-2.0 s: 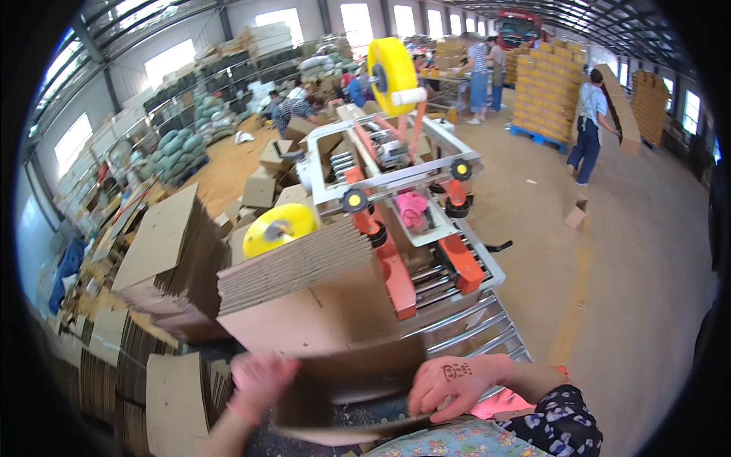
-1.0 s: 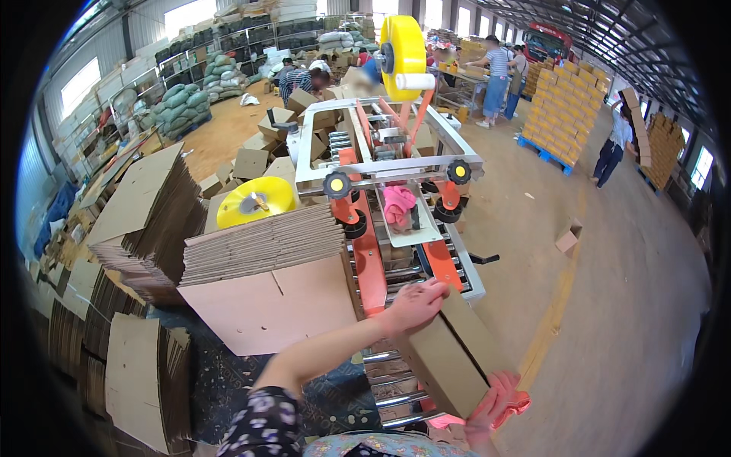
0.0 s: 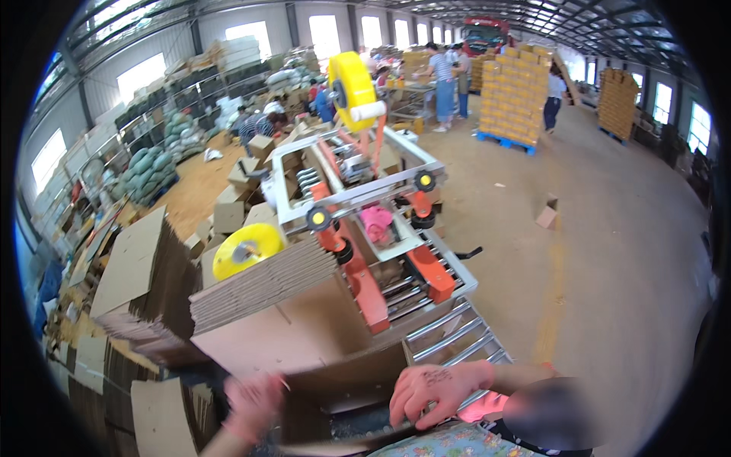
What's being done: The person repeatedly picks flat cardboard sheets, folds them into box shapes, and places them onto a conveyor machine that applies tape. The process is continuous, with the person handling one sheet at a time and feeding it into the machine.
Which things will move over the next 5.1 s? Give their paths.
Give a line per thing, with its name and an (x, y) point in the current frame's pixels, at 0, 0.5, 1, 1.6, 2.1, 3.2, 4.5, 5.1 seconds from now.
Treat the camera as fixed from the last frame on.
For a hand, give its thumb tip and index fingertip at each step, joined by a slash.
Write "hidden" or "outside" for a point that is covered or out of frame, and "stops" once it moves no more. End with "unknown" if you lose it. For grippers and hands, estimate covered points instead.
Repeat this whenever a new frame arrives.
brown cardboard box: (340, 398) (363, 411) (448, 334) (400, 263) hidden hidden hidden hidden
brown cardboard box: (288, 331) (288, 331) (288, 331) (280, 340) (353, 397) (423, 280) hidden hidden
brown cardboard box: hidden hidden hidden hidden (291, 330) (291, 330) (352, 428) (448, 321)
left hand: (284, 384)/(267, 376) (341, 422)/(334, 399) (436, 287)/(431, 275) (262, 342)/(251, 327) (341, 404)/(334, 405) (429, 315)/(429, 300) (332, 438)/(329, 411) (444, 266)/(441, 248)
right hand: (413, 426)/(416, 419) (390, 415)/(377, 396) (490, 359)/(492, 347) (283, 330)/(273, 309) (381, 449)/(392, 449) (445, 301)/(445, 289) (366, 420)/(354, 405) (485, 345)/(483, 334)

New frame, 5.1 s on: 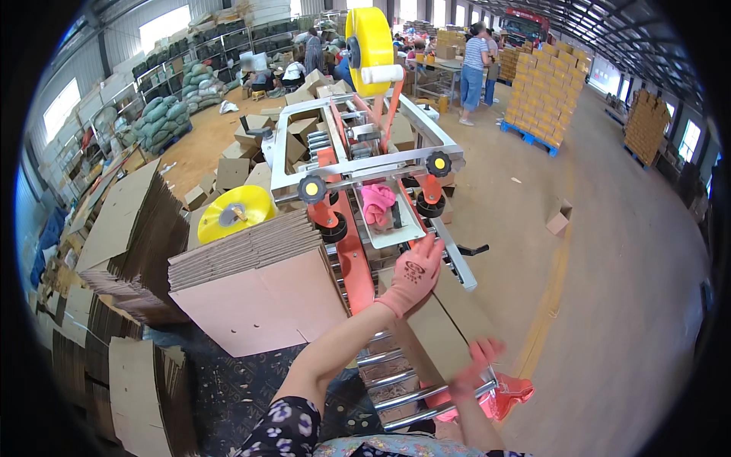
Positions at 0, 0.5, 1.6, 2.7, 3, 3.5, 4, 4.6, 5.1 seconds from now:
brown cardboard box: (434, 326) (394, 253) hidden hidden hidden hidden hidden hidden hidden
brown cardboard box: (263, 303) (251, 310) (329, 411) (373, 247) hidden hidden hidden hidden hidden
brown cardboard box: hidden hidden (258, 302) (248, 324) (300, 406) (318, 415) (420, 340) (411, 277) (378, 239)
brown cardboard box: hidden hidden hidden (260, 297) (260, 297) (260, 297) (260, 297) (260, 297) (251, 319)
left hand: (441, 264)/(441, 243) (239, 300)/(227, 282) (295, 382)/(274, 349) (235, 304)/(221, 287) (295, 380)/(280, 389) (293, 406)/(282, 381) (431, 263)/(433, 261) (408, 307)/(412, 293) (238, 303)/(229, 283)
right hand: (468, 358)/(469, 345) (261, 290)/(255, 267) (397, 431)/(395, 408) (268, 332)/(273, 327) (372, 445)/(378, 436) (377, 390)/(373, 362) (464, 377)/(472, 369) (430, 304)/(436, 291) (263, 315)/(263, 305)

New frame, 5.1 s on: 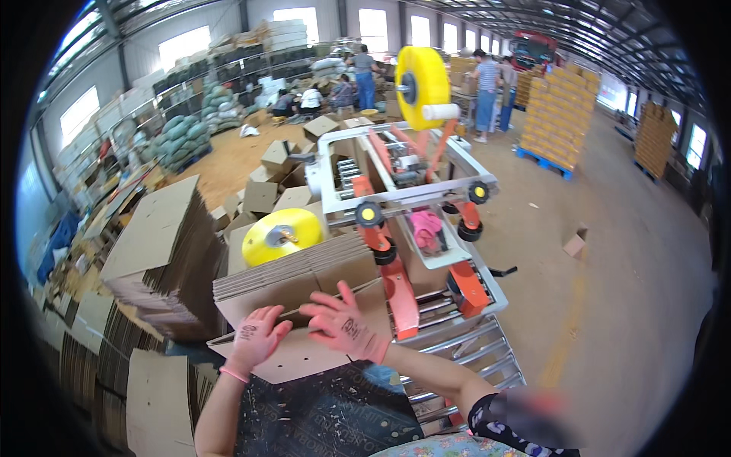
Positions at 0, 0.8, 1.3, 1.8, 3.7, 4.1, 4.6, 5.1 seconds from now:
brown cardboard box: (299, 340) (369, 411) (372, 415) (465, 381) hidden hidden hidden hidden
brown cardboard box: (299, 288) (299, 288) (299, 288) (299, 288) (418, 402) (461, 314) (432, 265) hidden
brown cardboard box: hidden hidden hidden hidden (315, 309) (315, 309) (297, 328) (378, 403)
left hand: (287, 324)/(276, 304) (319, 416)/(302, 432) outside/(364, 449) (448, 339)/(438, 320) (379, 372)/(374, 353) (472, 299)/(471, 284) (280, 320)/(267, 297) (353, 408)/(339, 417)
right hand: (315, 336)/(316, 326) (440, 434)/(447, 427) (377, 451)/(369, 436) (519, 399)/(519, 387) (469, 420)/(465, 403) (485, 335)/(488, 323) (304, 319)/(296, 296) (405, 448)/(418, 439)

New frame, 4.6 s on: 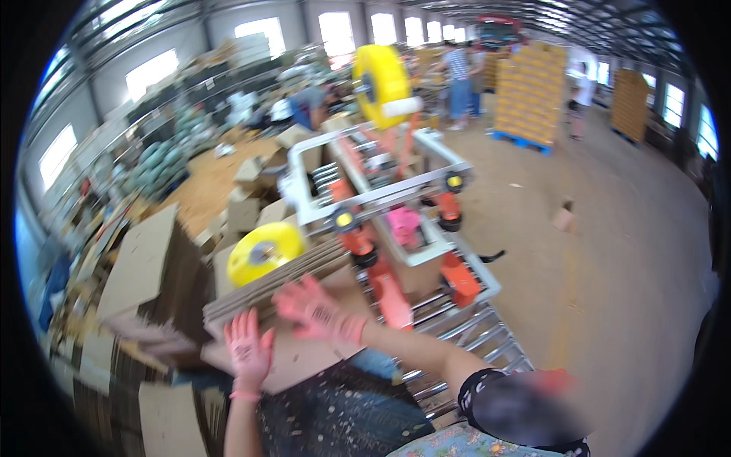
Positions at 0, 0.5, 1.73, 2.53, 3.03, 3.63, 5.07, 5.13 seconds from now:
brown cardboard box: (291, 340) (379, 405) (442, 288) hidden hidden hidden hidden hidden
brown cardboard box: hidden (302, 319) (302, 319) (353, 407) (375, 425) (464, 330) hidden hidden
brown cardboard box: hidden hidden hidden (293, 318) (293, 318) (293, 318) (385, 416) (388, 421)
left hand: (275, 335)/(258, 314) (356, 413)/(345, 424) (424, 313)/(419, 301) (293, 394)/(277, 391) (351, 447)/(338, 418) (466, 281)/(463, 270) outside/(380, 449) (364, 446)/(360, 419)
right hand: (297, 331)/(286, 309) (413, 446)/(425, 436) (440, 309)/(440, 294) (424, 433)/(423, 428) (401, 405)/(380, 388) (502, 351)/(500, 338) (392, 413)/(378, 397) (402, 411)/(391, 394)

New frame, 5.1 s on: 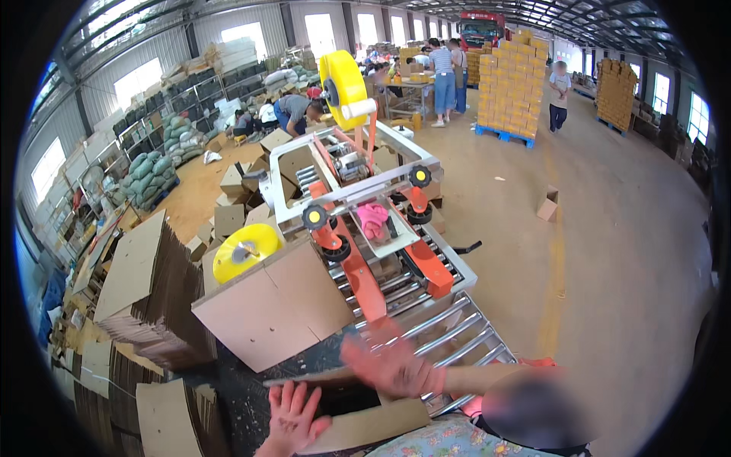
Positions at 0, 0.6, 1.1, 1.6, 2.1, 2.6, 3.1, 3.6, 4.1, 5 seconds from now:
brown cardboard box: (352, 409) (435, 321) (399, 261) hidden hidden hidden hidden hidden hidden hidden
brown cardboard box: (274, 306) (274, 306) (263, 304) (304, 375) (345, 415) (444, 336) (383, 272) (383, 272) hidden hidden
brown cardboard box: hidden hidden hidden (269, 306) (269, 306) (269, 306) (269, 306) (270, 334) (343, 408) (344, 409)
left hand: (333, 434)/(326, 408) (428, 278)/(429, 263) (290, 324)/(279, 310) (238, 355)/(219, 350) (323, 456)/(316, 427) (413, 303)/(406, 293) (331, 330)/(326, 319) (240, 316)/(227, 309) (329, 432)/(321, 424) (290, 397)/(296, 390)
right hand: (368, 400)/(354, 383) (468, 336)/(463, 327) (267, 291)/(262, 267) (361, 400)/(355, 394) (349, 403)/(346, 388) (489, 363)/(484, 354) (315, 306)/(307, 288) (283, 344)/(285, 338) (348, 435)/(340, 427) (399, 406)/(381, 403)

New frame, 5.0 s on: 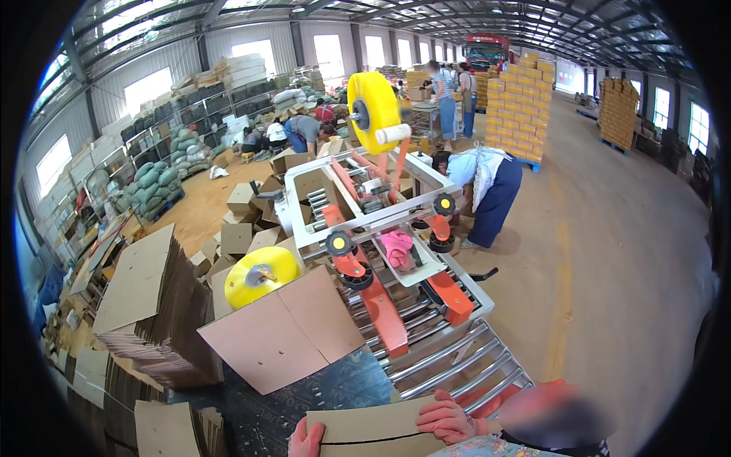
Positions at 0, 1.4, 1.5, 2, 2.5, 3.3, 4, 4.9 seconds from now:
brown cardboard box: (371, 434) (355, 417) stops
left hand: (317, 421)/(322, 414) (297, 403)/(300, 402) (298, 404)/(299, 404) (305, 392)/(296, 397) (305, 392)/(294, 391) stops
right hand: (435, 432)/(416, 429) (405, 418)/(390, 413) (406, 419)/(391, 414) (408, 415)/(393, 413) (411, 410)/(396, 411) (406, 416)/(394, 415) (412, 407)/(400, 409) (403, 417)/(392, 415)

